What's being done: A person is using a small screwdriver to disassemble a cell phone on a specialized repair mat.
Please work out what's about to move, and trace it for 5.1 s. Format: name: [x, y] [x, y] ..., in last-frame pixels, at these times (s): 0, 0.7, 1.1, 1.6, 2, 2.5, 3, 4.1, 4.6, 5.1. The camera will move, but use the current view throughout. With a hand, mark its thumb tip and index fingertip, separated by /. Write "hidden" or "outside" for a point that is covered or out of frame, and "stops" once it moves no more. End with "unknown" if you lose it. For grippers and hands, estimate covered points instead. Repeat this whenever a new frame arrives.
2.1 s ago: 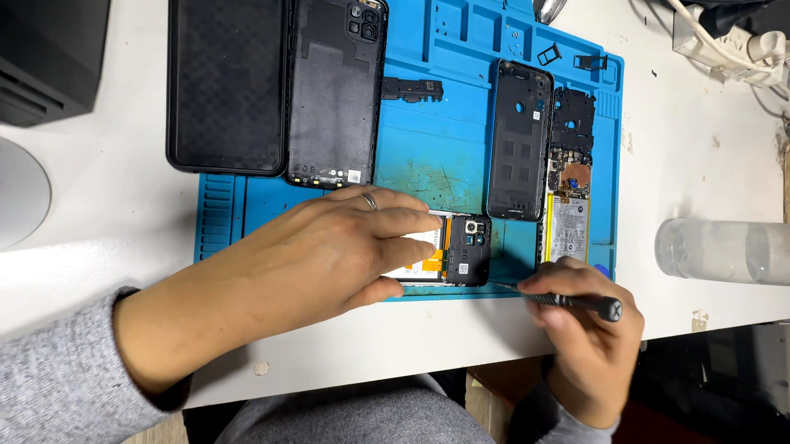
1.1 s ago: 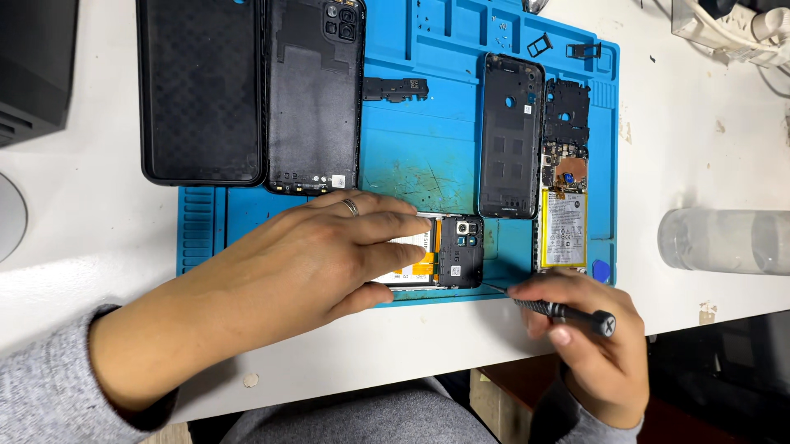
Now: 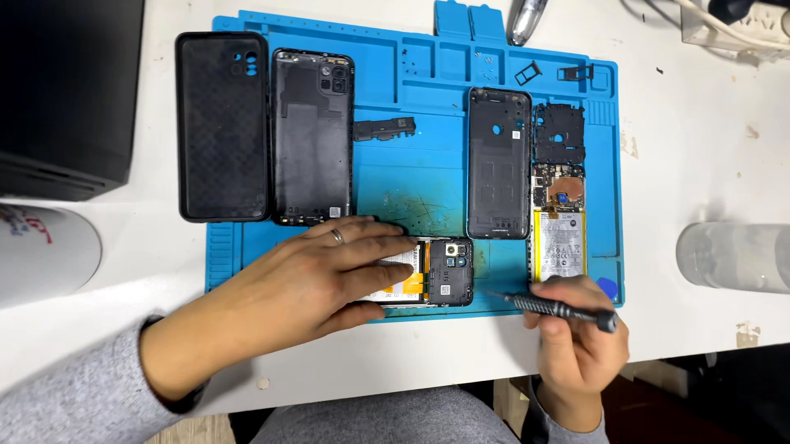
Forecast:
small dark precision screwdriver: [555, 308] [545, 300] [546, 303] [544, 308] [528, 297] [536, 298] [536, 298] [542, 306] stops
right hand: [551, 319]/[541, 292] [541, 309]/[532, 285] [542, 312]/[536, 291] [525, 313]/[538, 289] [524, 299]/[538, 286] [536, 301]/[541, 286] [533, 302]/[540, 289] [534, 309]/[547, 291] [536, 321]/[523, 292] [548, 321]/[531, 294]

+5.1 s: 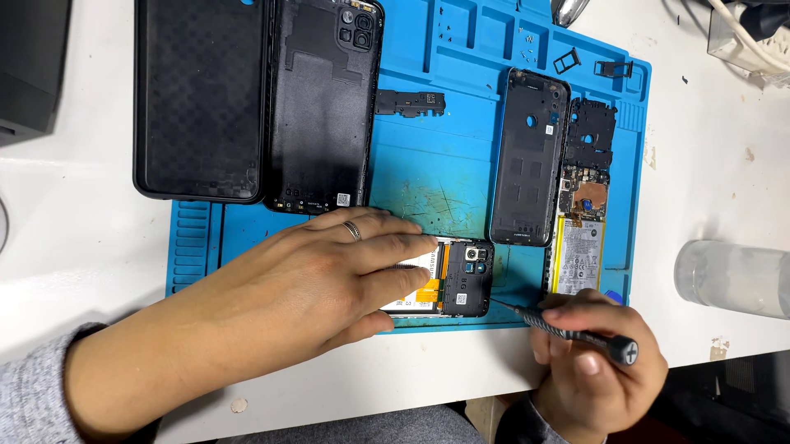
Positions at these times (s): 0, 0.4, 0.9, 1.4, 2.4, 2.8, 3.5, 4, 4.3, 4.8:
small dark precision screwdriver: [571, 333] [572, 334] [571, 331] [573, 331] [572, 327] [568, 332] [575, 325] [580, 318] [574, 337] [587, 337]
left hand: [382, 325]/[420, 281] [381, 324]/[417, 280] [383, 325]/[419, 280] [380, 326]/[420, 278] [380, 326]/[420, 279] [383, 325]/[417, 280] [382, 324]/[409, 284] [386, 309]/[404, 282] [383, 302]/[396, 288] [381, 318]/[395, 294]
right hand: [586, 354]/[557, 317] [544, 332]/[567, 329] [555, 321]/[566, 322] [559, 323]/[574, 322] [559, 322]/[587, 319] [554, 332]/[587, 328] [547, 317]/[558, 312] [561, 308]/[577, 300] [568, 349]/[562, 310] [603, 345]/[544, 305]

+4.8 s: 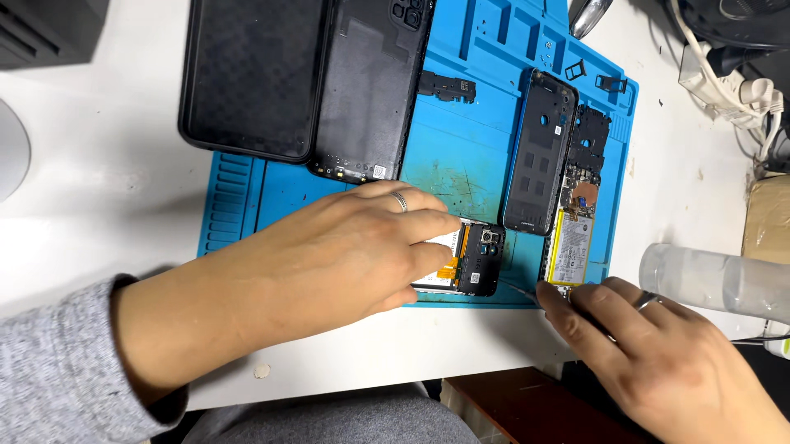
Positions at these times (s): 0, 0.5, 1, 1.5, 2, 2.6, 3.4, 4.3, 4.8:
small dark precision screwdriver: [588, 317] [552, 297] [552, 295] [553, 292] [571, 297] [559, 277] [566, 294] [575, 298] [577, 280]
opened phone with white battery and orange ribbon cable: [431, 253] [427, 255] [430, 257] [429, 258] [429, 261] [452, 268] [463, 264] stops
left hand: [404, 293]/[423, 270] [404, 301]/[421, 270] [395, 303]/[419, 270] [399, 299]/[425, 272] [404, 303]/[433, 272] [418, 309]/[457, 279] [435, 308]/[466, 265] stops
right hand: [599, 325]/[551, 288] [549, 299]/[587, 320] [526, 299]/[579, 303] [532, 311]/[546, 261] [528, 307]/[533, 298] [535, 276]/[530, 276] [540, 289]/[549, 287] [581, 301]/[563, 334] [556, 260]/[549, 287]

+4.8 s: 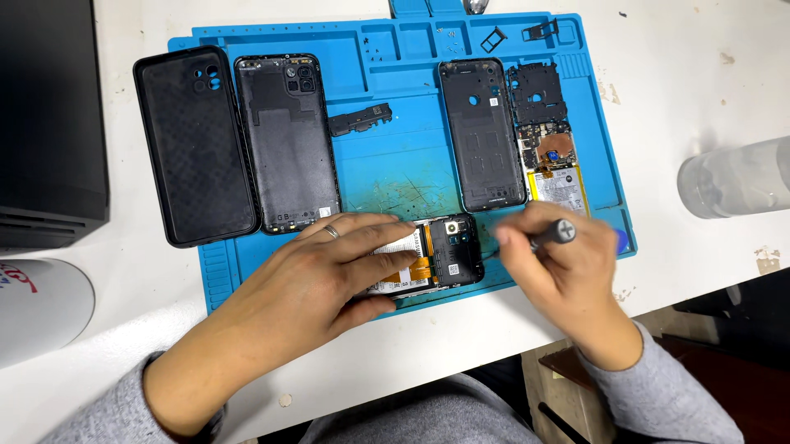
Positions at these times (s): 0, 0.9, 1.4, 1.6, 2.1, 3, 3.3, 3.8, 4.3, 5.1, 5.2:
small dark precision screwdriver: [536, 238] [531, 245] [530, 248] [516, 238] [528, 259] [523, 265] [504, 240] [535, 254] [526, 244] [529, 245] [529, 234]
left hand: [397, 307]/[414, 260] [393, 309]/[412, 264] [392, 309]/[413, 266] [393, 310]/[413, 268] [392, 307]/[413, 265] [397, 308]/[415, 262] [395, 309]/[411, 269] [393, 309]/[413, 269] [394, 309]/[415, 267] [394, 312]/[414, 274] [391, 314]/[413, 277]
right hand: [503, 227]/[517, 253] [501, 253]/[495, 258] [506, 240]/[561, 262] [492, 249]/[479, 241] [498, 260]/[521, 260] [502, 269]/[498, 258] [478, 240]/[512, 247] [531, 261]/[503, 255] [501, 240]/[527, 245] [497, 239]/[509, 251] [501, 238]/[491, 239]

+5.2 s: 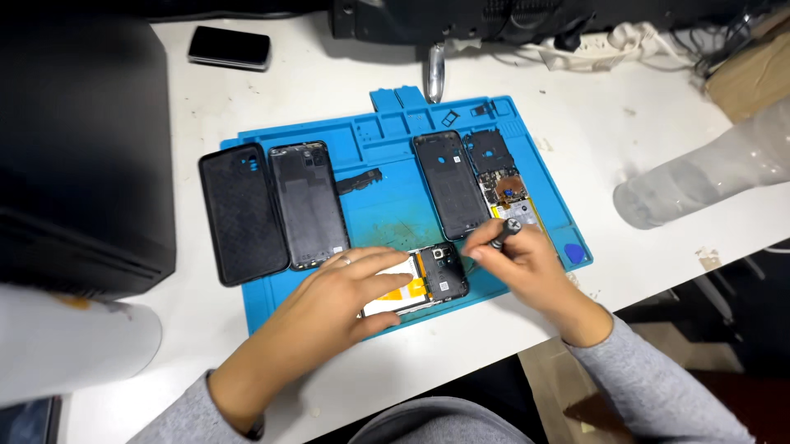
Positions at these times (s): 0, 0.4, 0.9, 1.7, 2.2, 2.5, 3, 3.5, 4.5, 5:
small dark precision screwdriver: [495, 244] [498, 262] [496, 253] [492, 261] [485, 257] [500, 254] [494, 255] [500, 260] [625, 228] [622, 234]
left hand: [396, 321]/[410, 288] [392, 323]/[406, 286] [394, 322]/[408, 286] [392, 321]/[411, 285] [392, 320]/[412, 283] [393, 322]/[412, 285] [393, 322]/[412, 285] [394, 321]/[412, 282] [395, 316]/[399, 270] [431, 349]/[440, 296]
right hand: [474, 249]/[468, 253] [484, 253]/[475, 258] [471, 252]/[461, 249] [465, 265]/[459, 264] [462, 258]/[482, 259] [466, 260]/[467, 260] [468, 249]/[481, 255] [475, 257]/[473, 260] [616, 206]/[604, 196] [602, 210]/[591, 204]

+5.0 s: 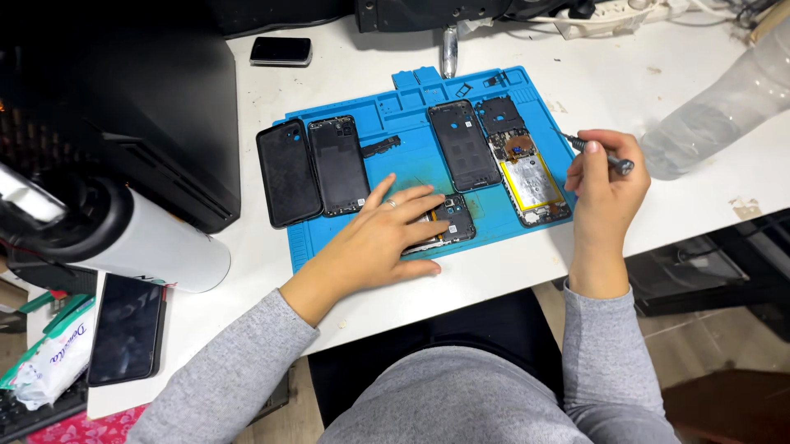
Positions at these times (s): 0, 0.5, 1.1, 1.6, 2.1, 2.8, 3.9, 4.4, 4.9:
small dark precision screwdriver: [599, 153] [606, 151] [571, 144] [546, 136] [535, 130] stops
small black plastic speaker cover: [381, 147] [381, 147] [381, 147] [381, 147] [381, 147] [381, 147] [407, 229] [401, 220] [403, 219]
opened phone with white battery and orange ribbon cable: [425, 227] [422, 228] [415, 229] [420, 224] [442, 219] [454, 217] stops
left hand: [438, 273]/[446, 230] [434, 247]/[442, 206] [395, 254]/[400, 206] [399, 253]/[405, 201] [426, 246]/[424, 181] [396, 195]/[384, 160] [397, 219]/[417, 213] [397, 202]/[408, 198] [398, 204]/[411, 192]
right hand: [592, 143]/[584, 140] [613, 143]/[596, 136] [576, 155]/[587, 144] [564, 150]/[572, 144] [555, 156]/[563, 149] [556, 159]/[568, 150] [472, 134]/[474, 108] [448, 168]/[452, 161] [444, 181]/[447, 175]

